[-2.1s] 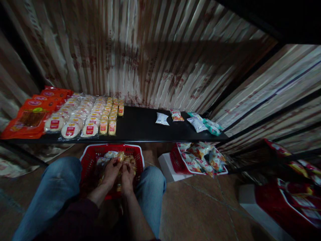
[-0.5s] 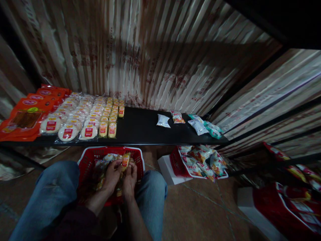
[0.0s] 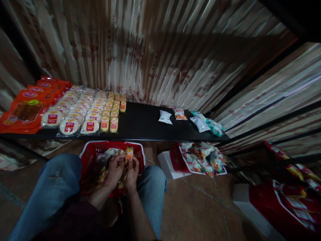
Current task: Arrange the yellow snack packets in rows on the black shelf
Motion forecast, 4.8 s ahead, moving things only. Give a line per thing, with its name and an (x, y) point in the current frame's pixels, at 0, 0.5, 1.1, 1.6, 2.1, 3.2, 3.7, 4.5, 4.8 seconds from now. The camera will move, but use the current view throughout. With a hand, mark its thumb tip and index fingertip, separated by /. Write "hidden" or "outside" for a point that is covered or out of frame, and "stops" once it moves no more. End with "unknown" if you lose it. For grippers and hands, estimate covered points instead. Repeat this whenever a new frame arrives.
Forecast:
yellow snack packet with red label: (129, 155) (129, 154) (131, 153) (131, 151) (132, 144) (131, 141) (131, 143) (132, 131) (132, 128)
left hand: (123, 162)/(126, 157) (123, 161)/(127, 156) (124, 159)/(127, 156) (124, 159)/(129, 153) (124, 154)/(129, 147) (132, 147)/(131, 145) (129, 148)/(130, 147) (134, 137)/(132, 134) (131, 136)/(130, 130)

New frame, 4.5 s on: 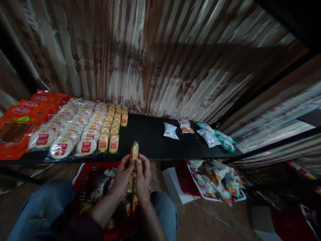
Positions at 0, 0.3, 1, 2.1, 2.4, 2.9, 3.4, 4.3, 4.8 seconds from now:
yellow snack packet with red label: (134, 152) (134, 148) (134, 135) (126, 122) (125, 122) (125, 119) (125, 120) (123, 125) (123, 125)
left hand: (136, 161)/(133, 155) (132, 159)/(131, 150) (134, 143)/(133, 138) (135, 128)/(136, 122) (130, 130)/(133, 124) (130, 130)/(132, 125) unknown
right hand: (139, 160)/(138, 155) (137, 154)/(137, 150) (135, 139)/(138, 137) (128, 129)/(129, 125) (127, 129)/(129, 126) unknown

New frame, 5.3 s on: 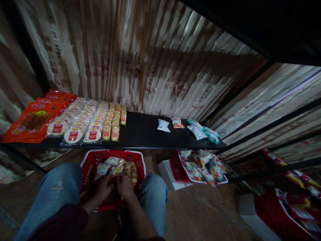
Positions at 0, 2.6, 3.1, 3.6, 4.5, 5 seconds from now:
left hand: (110, 183)/(113, 175) (122, 168)/(121, 164) (119, 167)/(121, 165) unknown
right hand: (121, 178)/(118, 176) (126, 168)/(124, 167) stops

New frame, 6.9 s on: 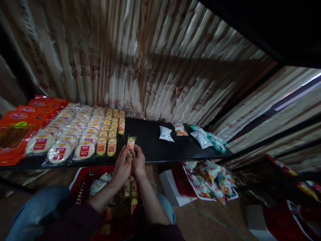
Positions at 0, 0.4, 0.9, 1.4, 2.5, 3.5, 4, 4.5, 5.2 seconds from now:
yellow snack packet with red label: (131, 145) (128, 134) (124, 130) (121, 130) (122, 130) (121, 132) stops
left hand: (131, 155)/(132, 148) (131, 143)/(131, 138) (131, 136)/(132, 128) (130, 137)/(133, 133) (128, 139)/(127, 132) (124, 146)/(126, 139) (123, 146)/(124, 138) (124, 158)/(127, 149) (108, 198)/(111, 192)
right hand: (133, 149)/(132, 145) (129, 140)/(128, 136) (125, 137)/(125, 134) (125, 138)/(124, 133) (127, 138)/(126, 131) (125, 140)/(124, 136) (126, 137)/(125, 134) (128, 148)/(125, 144) unknown

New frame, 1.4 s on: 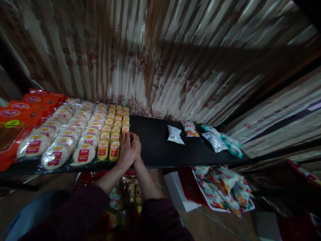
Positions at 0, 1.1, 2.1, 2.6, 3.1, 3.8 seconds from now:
left hand: (135, 142)/(138, 136) (133, 143)/(132, 134) (128, 152)/(131, 142) (127, 152)/(129, 142) (129, 167)/(132, 155) (110, 207)/(114, 199)
right hand: (129, 140)/(129, 135) (131, 140)/(130, 132) (130, 144)/(129, 138) (131, 140)/(129, 136) (132, 154)/(129, 148) unknown

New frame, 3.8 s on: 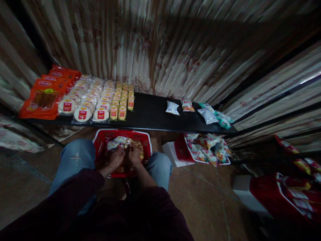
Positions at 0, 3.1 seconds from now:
left hand: (123, 152)/(124, 150) (129, 147)/(129, 144)

